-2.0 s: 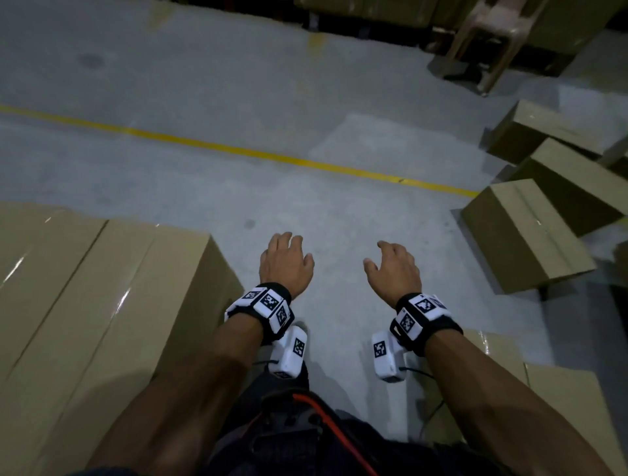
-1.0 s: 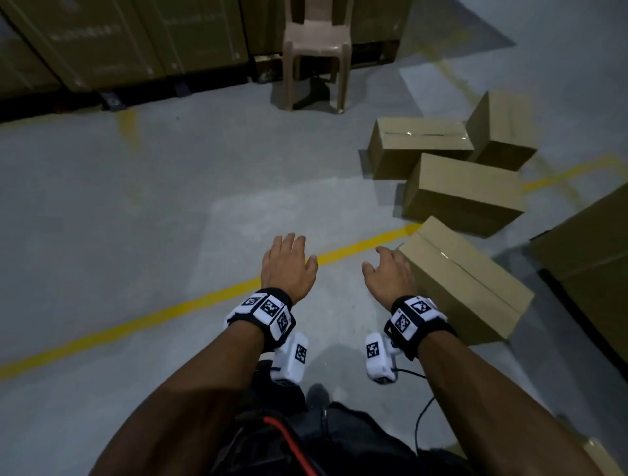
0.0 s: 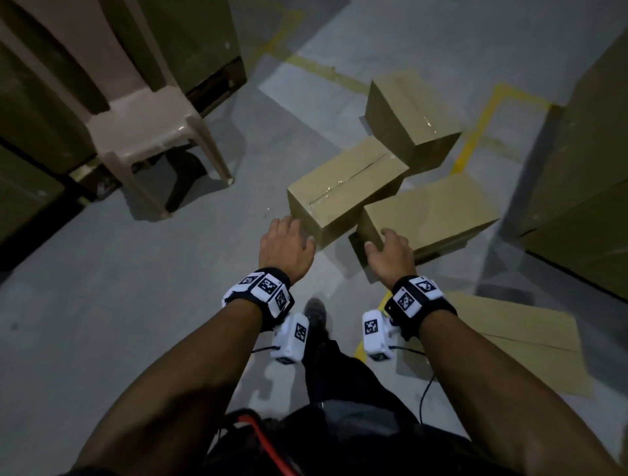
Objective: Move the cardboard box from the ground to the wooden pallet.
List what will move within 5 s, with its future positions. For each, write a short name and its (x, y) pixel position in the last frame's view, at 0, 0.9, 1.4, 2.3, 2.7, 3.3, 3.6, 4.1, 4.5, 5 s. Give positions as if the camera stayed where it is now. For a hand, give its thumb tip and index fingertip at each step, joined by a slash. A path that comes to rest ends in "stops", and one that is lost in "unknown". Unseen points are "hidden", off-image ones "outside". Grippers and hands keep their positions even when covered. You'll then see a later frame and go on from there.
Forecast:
taped brown cardboard box: (345, 189) (345, 189) (351, 184) (352, 203) (355, 180) (374, 157) (382, 152) (344, 257) (259, 458) outside
left hand: (309, 233)/(297, 218) (329, 94)/(327, 91) (337, 138)/(334, 131) (337, 174)/(340, 158) (341, 142)/(347, 123) (353, 96)/(365, 74) (346, 70)/(376, 40) (300, 144)/(359, 113) (198, 374)/(283, 362) outside
right hand: (368, 240)/(383, 227) (361, 119)/(377, 127) (358, 163)/(374, 173) (353, 186)/(381, 190) (353, 164)/(384, 169) (367, 123)/(407, 130) (342, 97)/(388, 115) (263, 195)/(282, 255) (111, 468)/outside unknown

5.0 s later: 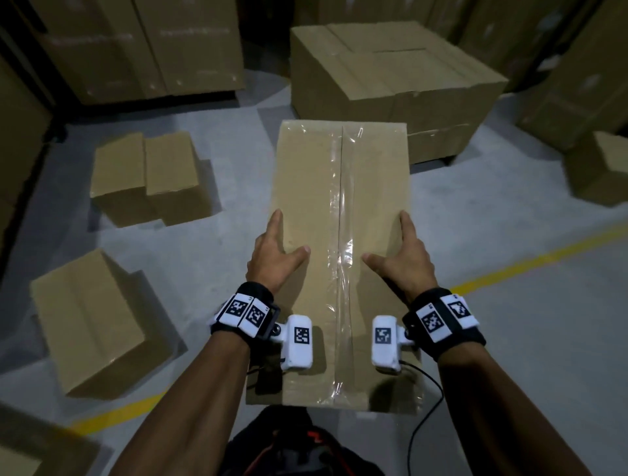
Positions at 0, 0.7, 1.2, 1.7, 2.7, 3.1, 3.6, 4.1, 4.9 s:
taped brown cardboard box: (341, 257) (441, 145) (487, 89) (498, 49) (520, 9) (506, 2) outside outside outside
left hand: (310, 243)/(278, 207) (420, 138)/(402, 114) (468, 82)/(454, 62) (485, 38)/(476, 22) outside outside outside outside/(459, 1) (502, 19)/(490, 13)
right hand: (366, 249)/(409, 209) (457, 152)/(493, 136) (502, 91)/(532, 78) (512, 51)/(540, 41) (532, 5)/outside outside outside (488, 5)/outside (508, 21)/(505, 15)

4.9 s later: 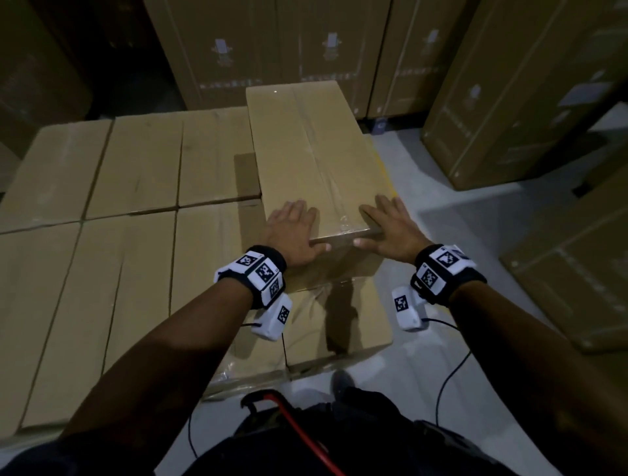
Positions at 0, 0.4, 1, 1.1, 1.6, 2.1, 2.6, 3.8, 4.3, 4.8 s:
taped brown cardboard box: (316, 172) (315, 174) (293, 150) (293, 145) (291, 123) (290, 111) (288, 105) (265, 115) stops
left hand: (328, 243)/(313, 206) (325, 237)/(312, 203) (308, 200)/(292, 180) (302, 188)/(287, 168) (289, 149)/(276, 133) (285, 129)/(272, 118) (280, 133)/(270, 111) (421, 190)/(399, 181) (392, 96)/(371, 90) (321, 65)/(299, 71)
right hand: (354, 239)/(365, 205) (365, 237)/(367, 209) (360, 191)/(354, 176) (351, 178)/(348, 164) (325, 149)/(329, 133) (316, 130)/(321, 113) (317, 126)/(317, 111) (459, 175)/(448, 165) (421, 94)/(412, 86) (347, 51)/(339, 46)

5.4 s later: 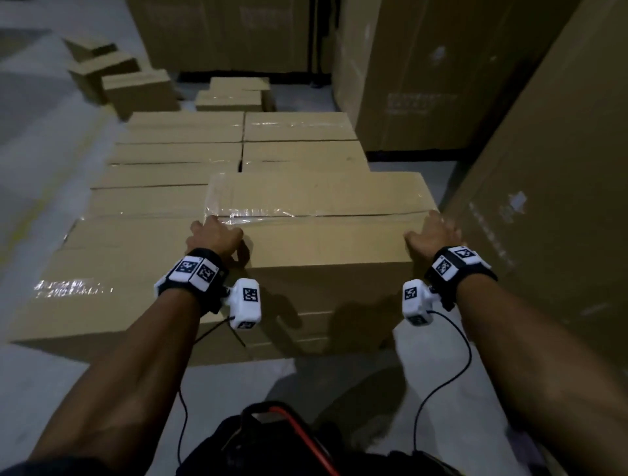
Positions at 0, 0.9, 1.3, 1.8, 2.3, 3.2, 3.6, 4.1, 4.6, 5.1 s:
taped brown cardboard box: (324, 226) (328, 227) (329, 227) (332, 238) (332, 238) (331, 244) (332, 236) (326, 229) (324, 225) (322, 219)
left hand: (234, 235)/(218, 228) (247, 244)/(228, 238) (275, 255)/(260, 256) (286, 316)/(272, 284) (282, 369)/(259, 345) (239, 311)/(220, 307) (237, 310)/(220, 305) (235, 312)/(216, 306) (236, 316)/(217, 310) (237, 316)/(214, 311)
right hand: (408, 235)/(430, 217) (411, 229)/(427, 219) (395, 239)/(401, 231) (396, 298)/(406, 271) (408, 347)/(418, 329) (410, 298)/(428, 292) (402, 298)/(426, 292) stops

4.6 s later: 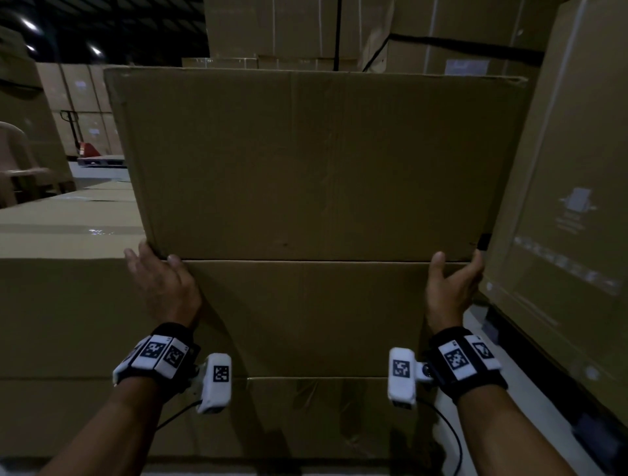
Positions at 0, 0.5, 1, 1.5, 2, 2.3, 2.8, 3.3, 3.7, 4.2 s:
taped brown cardboard box: (319, 167) (317, 166) (322, 184) (333, 201) (333, 201) (333, 201) (333, 201) hidden hidden hidden
left hand: (168, 256)/(142, 241) (170, 255)/(136, 239) (188, 262)/(145, 249) (145, 202)/(128, 217) outside outside outside outside outside outside
right hand: (440, 254)/(481, 249) (439, 255)/(479, 251) (435, 271)/(474, 261) (393, 205)/(393, 224) (39, 238)/(109, 258) outside outside outside outside outside

